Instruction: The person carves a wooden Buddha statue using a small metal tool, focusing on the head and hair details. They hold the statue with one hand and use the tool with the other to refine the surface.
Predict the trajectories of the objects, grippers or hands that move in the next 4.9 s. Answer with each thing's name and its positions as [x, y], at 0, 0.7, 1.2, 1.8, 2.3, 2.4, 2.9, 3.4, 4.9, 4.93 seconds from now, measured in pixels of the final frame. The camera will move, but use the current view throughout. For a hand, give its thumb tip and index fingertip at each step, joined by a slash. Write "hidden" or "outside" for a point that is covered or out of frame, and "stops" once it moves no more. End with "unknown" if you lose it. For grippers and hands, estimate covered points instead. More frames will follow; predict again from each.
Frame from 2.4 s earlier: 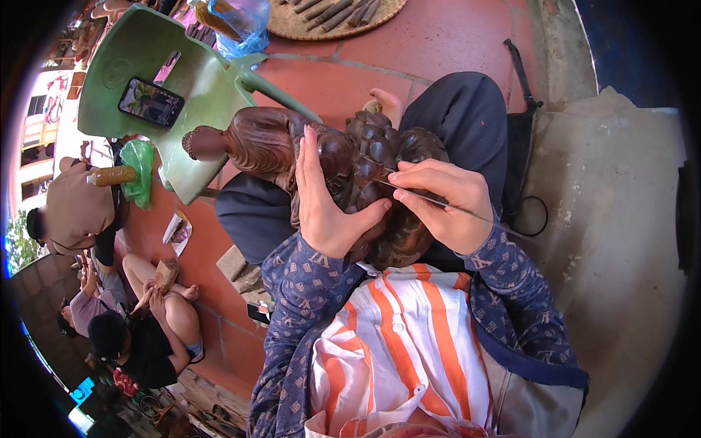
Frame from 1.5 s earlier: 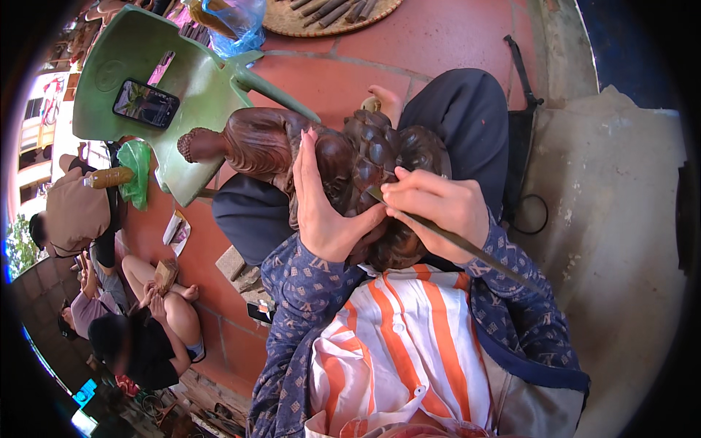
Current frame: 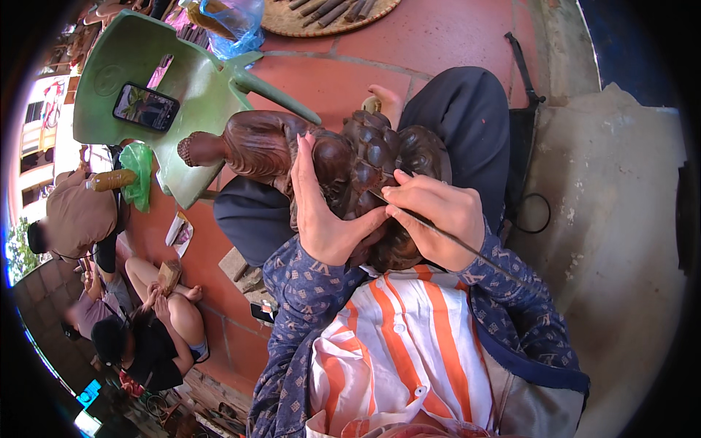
flat metal carving tool: [449, 237] [451, 245] [454, 241] [447, 245] [454, 240] [451, 256] [439, 222] [442, 230] [415, 220] [415, 220]

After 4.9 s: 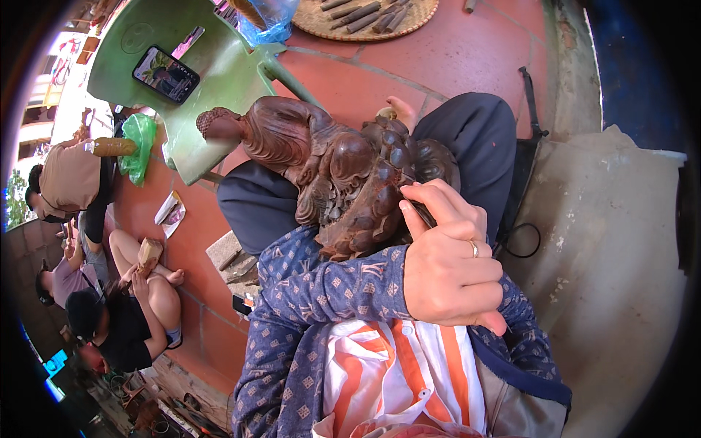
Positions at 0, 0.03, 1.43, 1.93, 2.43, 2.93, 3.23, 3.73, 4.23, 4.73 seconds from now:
flat metal carving tool: [429, 221] [429, 221] [431, 236] [432, 255] [427, 246] [427, 240] [426, 238] [430, 245] [432, 255] [429, 255]
left hand: [498, 332]/[470, 294] [498, 333]/[469, 295] [511, 339]/[484, 303] [494, 335]/[475, 311] [491, 332]/[469, 306] [489, 326]/[474, 302] [495, 335]/[473, 307] [490, 344]/[467, 315] [492, 345]/[470, 316] [485, 330]/[466, 309]
right hand: [405, 210]/[415, 194] [404, 211]/[414, 195] [406, 220]/[412, 209] [401, 234]/[405, 225] [397, 221]/[401, 207] [403, 222]/[401, 208] [402, 223]/[403, 207] [403, 227]/[404, 212] [401, 230]/[404, 216] [401, 228]/[399, 219]

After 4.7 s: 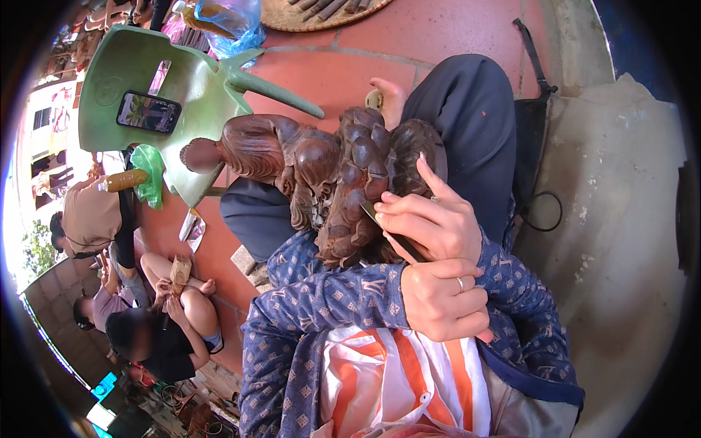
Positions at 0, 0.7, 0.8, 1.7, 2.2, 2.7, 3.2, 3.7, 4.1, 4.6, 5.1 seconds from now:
left hand: [488, 332]/[465, 310] [497, 320]/[471, 296] [494, 317]/[468, 292] [486, 295]/[470, 280] [482, 307]/[462, 287] [460, 295]/[467, 289] [461, 291]/[465, 285] [460, 296]/[464, 287] [469, 301]/[471, 287] [461, 300]/[458, 295] [460, 305]/[466, 294]
right hand: [387, 228]/[381, 220] [385, 223]/[384, 218] [383, 220]/[381, 215] [387, 237]/[387, 224] [387, 248]/[389, 223] [384, 258]/[383, 231] [383, 259]/[382, 225] [379, 259]/[378, 224] [385, 259]/[383, 230] [378, 255]/[375, 228] [381, 254]/[376, 222]

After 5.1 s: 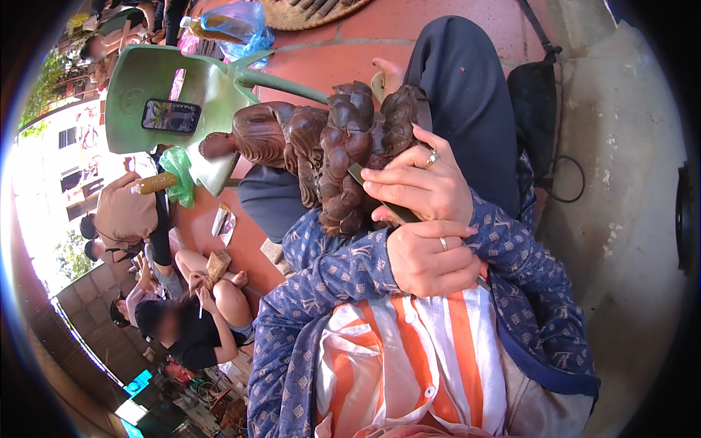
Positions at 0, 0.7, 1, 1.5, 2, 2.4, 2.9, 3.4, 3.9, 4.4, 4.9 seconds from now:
flat metal carving tool: [411, 218] [409, 217] [409, 212] [410, 213] [412, 209] [416, 208] [406, 197] [413, 217] [404, 208] [407, 218] [408, 229]
left hand: [468, 275]/[473, 261] [474, 269]/[479, 260] [471, 264]/[475, 256] [478, 268]/[479, 258] [482, 264]/[477, 252] [489, 265]/[485, 250] [483, 263]/[481, 247] [480, 278]/[484, 263] [470, 271]/[472, 263] [470, 273]/[477, 264] [459, 276]/[464, 270]

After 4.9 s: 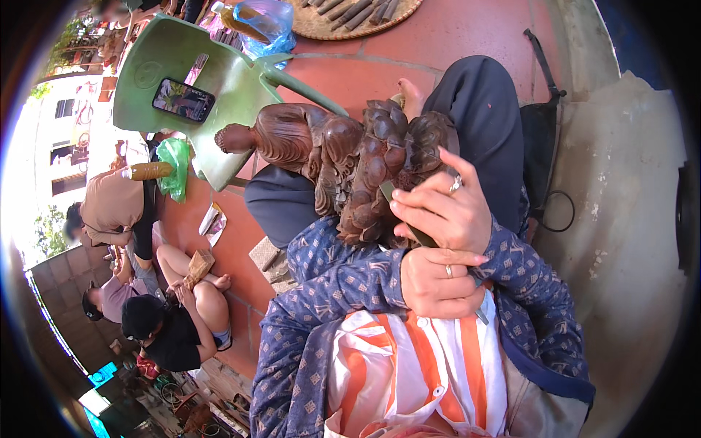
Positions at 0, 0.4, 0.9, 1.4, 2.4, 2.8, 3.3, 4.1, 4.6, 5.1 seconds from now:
flat metal carving tool: [429, 243] [426, 243] [420, 239] [419, 248] [415, 239] [409, 243] [406, 248] [408, 247] [479, 215] [475, 189]
left hand: [472, 288]/[478, 283] [463, 297]/[473, 295] [460, 312]/[465, 290] [455, 317]/[463, 299] [456, 333]/[443, 299] [450, 346]/[432, 302] [437, 353]/[425, 307] [441, 349]/[429, 307] [440, 268]/[443, 262] [394, 215]/[357, 172]
right hand: [401, 227]/[397, 203] [399, 228]/[394, 203] [396, 223]/[390, 199] [395, 230]/[388, 205] [387, 232]/[388, 201] [388, 236]/[388, 207] [391, 237]/[385, 208] [395, 239]/[389, 213] [439, 190]/[432, 182] [396, 188]/[402, 175]

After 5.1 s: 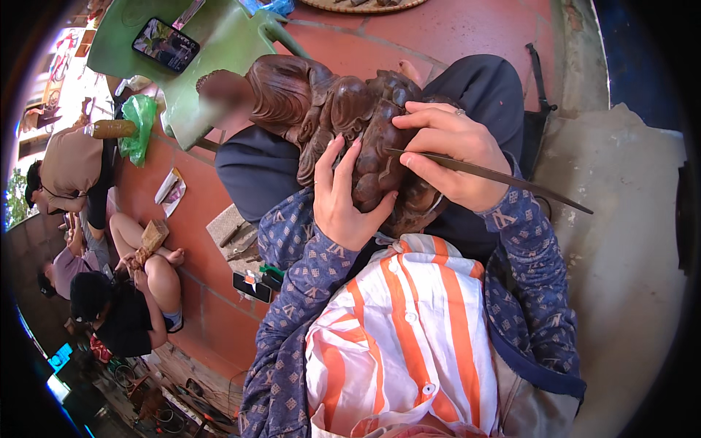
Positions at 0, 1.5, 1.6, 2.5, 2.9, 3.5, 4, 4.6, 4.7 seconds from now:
flat metal carving tool: [491, 175] [494, 159] [495, 142] [485, 135] [490, 125] [483, 124] [483, 126] [483, 136] [484, 129]
right hand: [408, 162]/[416, 150] [414, 149]/[413, 138] [416, 146]/[414, 133] [415, 158]/[411, 146] [419, 154]/[417, 145] [415, 156]/[411, 144] [417, 154]/[412, 145] [416, 154]/[412, 145] [423, 152]/[419, 143]

